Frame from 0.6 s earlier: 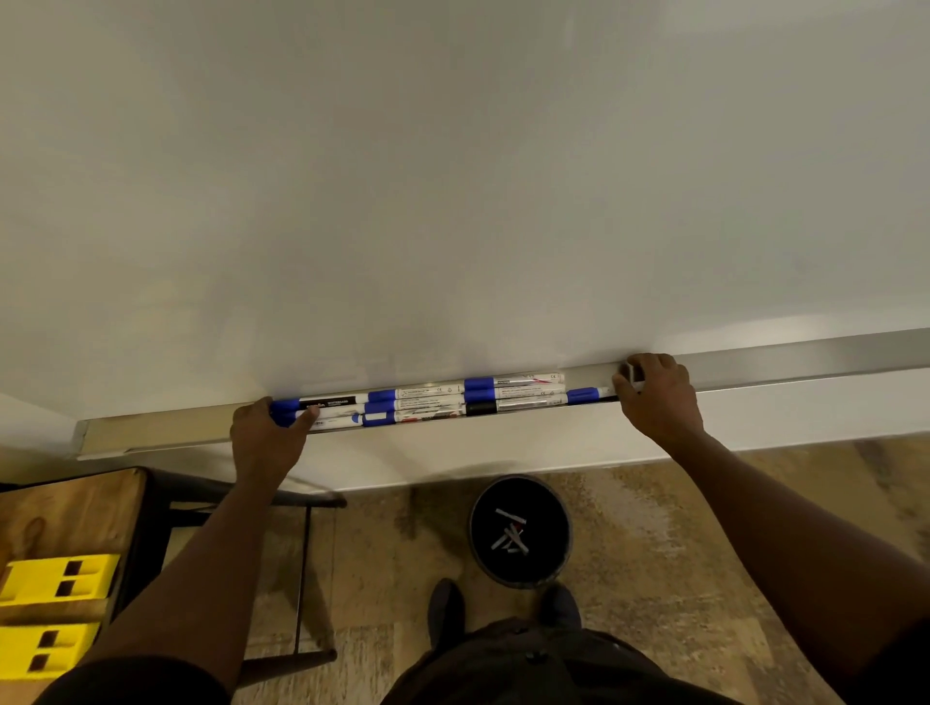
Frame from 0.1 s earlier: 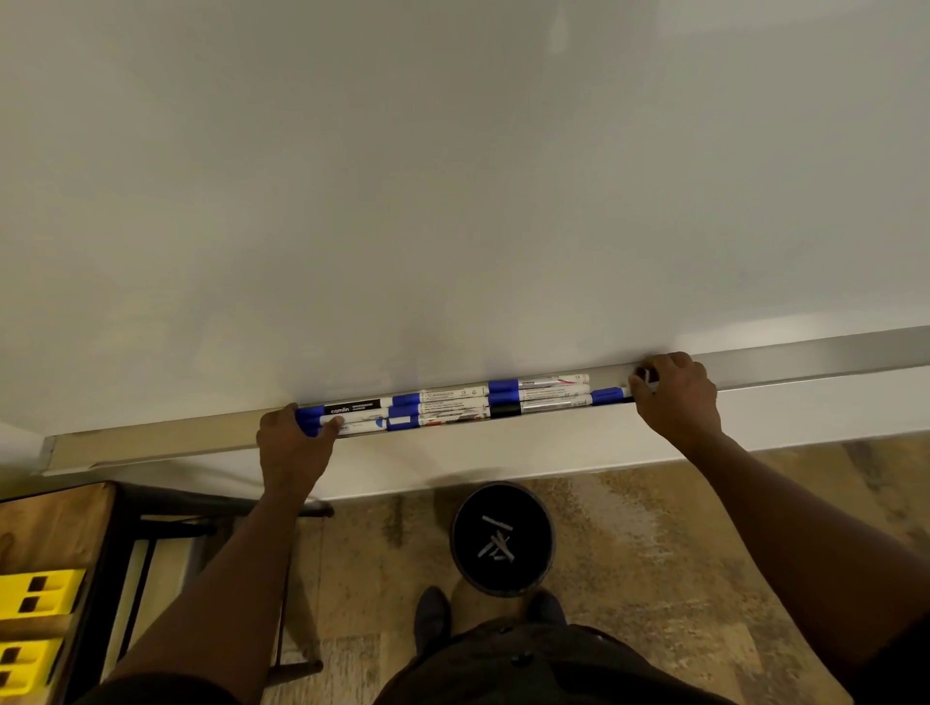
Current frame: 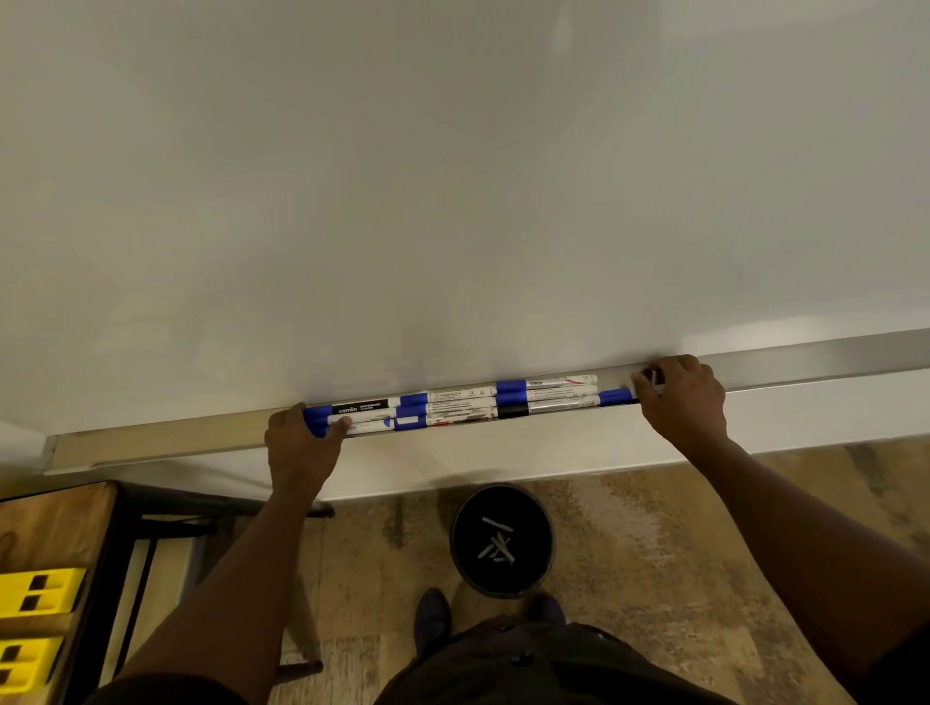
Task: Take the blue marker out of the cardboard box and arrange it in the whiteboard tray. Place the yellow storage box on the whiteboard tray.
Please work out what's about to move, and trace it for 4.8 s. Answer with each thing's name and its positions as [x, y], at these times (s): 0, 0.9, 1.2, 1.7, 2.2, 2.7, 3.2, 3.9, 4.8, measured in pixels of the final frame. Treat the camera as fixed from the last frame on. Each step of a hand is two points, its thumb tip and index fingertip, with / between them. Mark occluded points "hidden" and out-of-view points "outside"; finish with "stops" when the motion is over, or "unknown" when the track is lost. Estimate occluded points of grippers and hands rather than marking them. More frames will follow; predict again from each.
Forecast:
blue-capped white marker: [644, 391] [664, 391] [664, 391] [674, 391] [690, 390] [681, 384] [681, 384] hidden hidden
yellow plastic storage box: [29, 593] [29, 593] [29, 593] [29, 593] [29, 593] [29, 593] [29, 593] [29, 593] [73, 511]
yellow plastic storage box: [17, 666] [17, 666] [17, 666] [17, 666] [17, 666] [17, 666] [17, 666] [17, 666] [40, 586]
left hand: [346, 419]/[312, 415] [412, 449]/[371, 402] [407, 450]/[363, 402] [457, 449]/[417, 395] [485, 451]/[445, 396] [483, 454]/[439, 403] [304, 531]/[246, 505] outside [14, 641]/[7, 578]
right hand: [640, 376]/[654, 376] [524, 435]/[543, 380] [531, 435]/[551, 379] [590, 418]/[628, 374] [647, 421]/[685, 380] [567, 428]/[589, 373] [366, 499]/[370, 439] [55, 634]/[48, 591] [78, 538]/[67, 500]

